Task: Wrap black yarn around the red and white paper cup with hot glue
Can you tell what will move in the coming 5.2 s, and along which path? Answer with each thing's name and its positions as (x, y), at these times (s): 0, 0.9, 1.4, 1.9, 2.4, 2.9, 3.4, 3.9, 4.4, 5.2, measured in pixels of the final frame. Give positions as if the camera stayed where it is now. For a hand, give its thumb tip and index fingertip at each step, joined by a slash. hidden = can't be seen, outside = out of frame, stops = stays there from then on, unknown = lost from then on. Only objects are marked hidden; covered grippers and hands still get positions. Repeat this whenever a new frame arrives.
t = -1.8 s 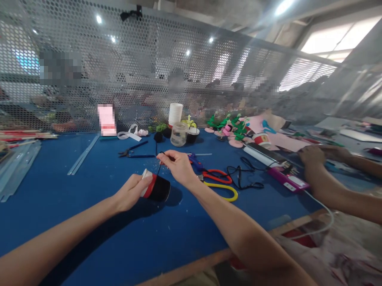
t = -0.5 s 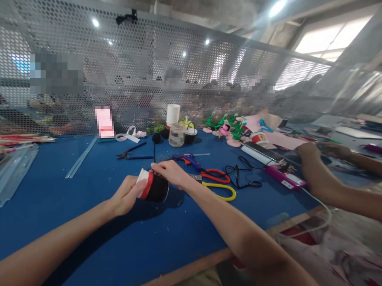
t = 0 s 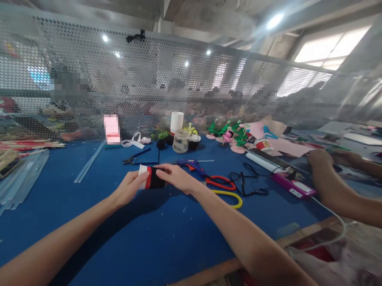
red and white paper cup wrapped in black yarn: (152, 177) (150, 182) (149, 182) (147, 182) (146, 184) (145, 184) (144, 183) (145, 183) (144, 183) (148, 184)
blue hot glue gun: (192, 166) (192, 166) (189, 161) (171, 168) (166, 178) (165, 182) (165, 184) (164, 184) (165, 184) (169, 176)
left hand: (149, 172)/(150, 182) (150, 174)/(142, 185) (147, 173)/(141, 186) (144, 172)/(143, 183) (145, 172)/(145, 183) (144, 173)/(144, 183) (144, 173)/(144, 182) (144, 173)/(142, 183) (144, 173)/(141, 183) (146, 175)/(138, 189)
right hand: (155, 172)/(151, 169) (191, 142)/(187, 144) (193, 168)/(192, 163) (169, 180)/(167, 181) (168, 185)/(170, 189) (169, 187)/(173, 191) (170, 189)/(172, 193) (170, 190)/(172, 193) (170, 189)/(172, 193) (172, 182)/(177, 189)

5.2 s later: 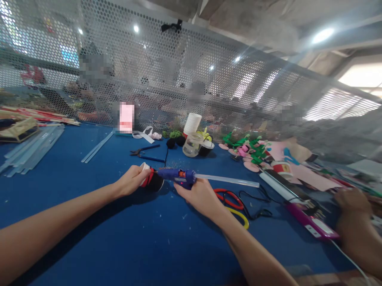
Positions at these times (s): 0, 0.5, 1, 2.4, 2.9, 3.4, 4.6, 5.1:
red and white paper cup wrapped in black yarn: (152, 179) (152, 178) (150, 177) (157, 181) (160, 184) (157, 184) (162, 187) (162, 188)
blue hot glue gun: (179, 176) (179, 176) (177, 180) (193, 167) (199, 171) stops
left hand: (152, 169)/(141, 181) (152, 170)/(140, 182) (151, 167)/(143, 179) (155, 175)/(143, 185) (158, 178)/(144, 190) (158, 171)/(149, 182) (159, 178)/(144, 190) (157, 187)/(146, 200)
right hand: (178, 183)/(182, 191) (177, 182)/(181, 190) (176, 185)/(178, 191) (192, 169)/(197, 176) (162, 159)/(154, 172) (172, 160)/(169, 165) (164, 168)/(164, 175) (161, 169)/(160, 176)

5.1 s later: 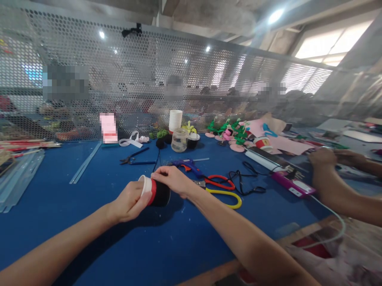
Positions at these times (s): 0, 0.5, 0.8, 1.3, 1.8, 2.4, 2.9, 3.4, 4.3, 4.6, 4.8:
red and white paper cup wrapped in black yarn: (155, 192) (149, 180) (147, 185) stops
blue hot glue gun: (189, 166) (189, 166) (189, 166) (189, 166) (182, 169) (170, 173) (167, 178) (165, 186) (165, 188) (165, 187) (167, 182)
left hand: (150, 192)/(141, 207) (145, 170)/(149, 180) (149, 175)/(149, 185) (147, 174)/(147, 186) (144, 173)/(142, 187) (144, 174)/(140, 188) (144, 174)/(142, 186) (144, 173)/(142, 185) (143, 173)/(141, 185) stops
right hand: (151, 173)/(152, 180) (150, 178)/(149, 171) (145, 188)/(143, 174) (190, 151)/(189, 156) unknown

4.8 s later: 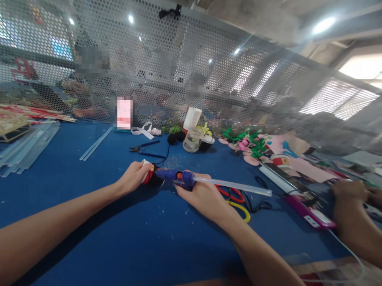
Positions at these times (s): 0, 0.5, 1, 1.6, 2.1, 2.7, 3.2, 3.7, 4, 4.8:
red and white paper cup wrapped in black yarn: (152, 175) (155, 176) (155, 176) (154, 175) (154, 176) (155, 176) (152, 174) (154, 174) (154, 175) (161, 180)
blue hot glue gun: (179, 177) (183, 172) (184, 173) (183, 174) (184, 173) (186, 171) (180, 176) (190, 166) (199, 157) (200, 166)
left hand: (152, 164)/(146, 175) (154, 166)/(143, 178) (154, 166)/(143, 178) (154, 167)/(143, 178) (154, 166)/(143, 178) (154, 167)/(142, 180) (153, 164)/(146, 177) (152, 163)/(147, 176) (153, 164)/(147, 176) (158, 174)/(146, 186)
right hand: (180, 184)/(183, 188) (182, 180)/(186, 186) (182, 180)/(190, 188) (182, 183)/(188, 190) (182, 183)/(188, 189) (183, 179)/(189, 188) (180, 184)/(184, 190) (183, 176)/(185, 180) (193, 161)/(196, 166) (168, 163)/(161, 173)

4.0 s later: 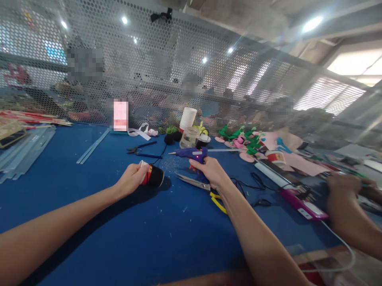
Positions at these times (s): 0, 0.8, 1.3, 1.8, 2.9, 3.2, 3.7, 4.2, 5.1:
red and white paper cup wrapped in black yarn: (152, 176) (158, 180) (163, 189) (164, 192) (165, 193) (166, 192) (167, 193) (165, 194) (160, 176)
blue hot glue gun: (194, 156) (196, 164) stops
black yarn strand: (161, 156) (162, 163) (166, 168) (167, 169) (173, 171) (172, 172) (172, 168) (170, 167) (170, 159)
left hand: (150, 165)/(144, 177) (156, 174)/(143, 186) (162, 180)/(148, 194) (164, 186)/(150, 200) (164, 177)/(155, 193) (163, 179)/(149, 195) (162, 182)/(147, 197) (161, 187)/(147, 202) (156, 163)/(158, 173)
right hand: (189, 160)/(192, 165) (165, 163)/(158, 173) (165, 165)/(160, 173) (167, 164)/(160, 179) (172, 162)/(171, 168) (170, 164)/(168, 170) (165, 169)/(166, 176) (161, 173)/(165, 181) (162, 182)/(162, 165)

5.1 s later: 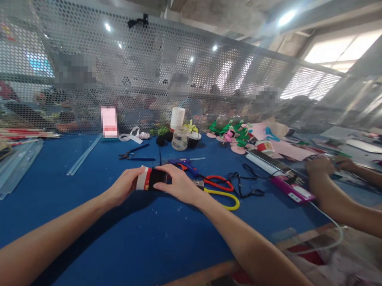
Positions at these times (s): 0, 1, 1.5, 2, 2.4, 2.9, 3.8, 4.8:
red and white paper cup wrapped in black yarn: (152, 180) (149, 182) (147, 179) (146, 179) (144, 179) stops
blue hot glue gun: (185, 164) (185, 164) (181, 159) (176, 154) (170, 161) (163, 173) (156, 184) (155, 184)
left hand: (146, 167)/(150, 176) (150, 173)/(146, 184) (145, 172)/(140, 182) (145, 172)/(138, 184) (145, 171)/(138, 183) stops
right hand: (155, 185)/(154, 168) (191, 158)/(194, 152) (188, 165)/(185, 158) (176, 164)/(172, 166) (169, 171)/(167, 175) (166, 180)/(168, 185) (164, 186)/(167, 190) (165, 187)/(167, 191)

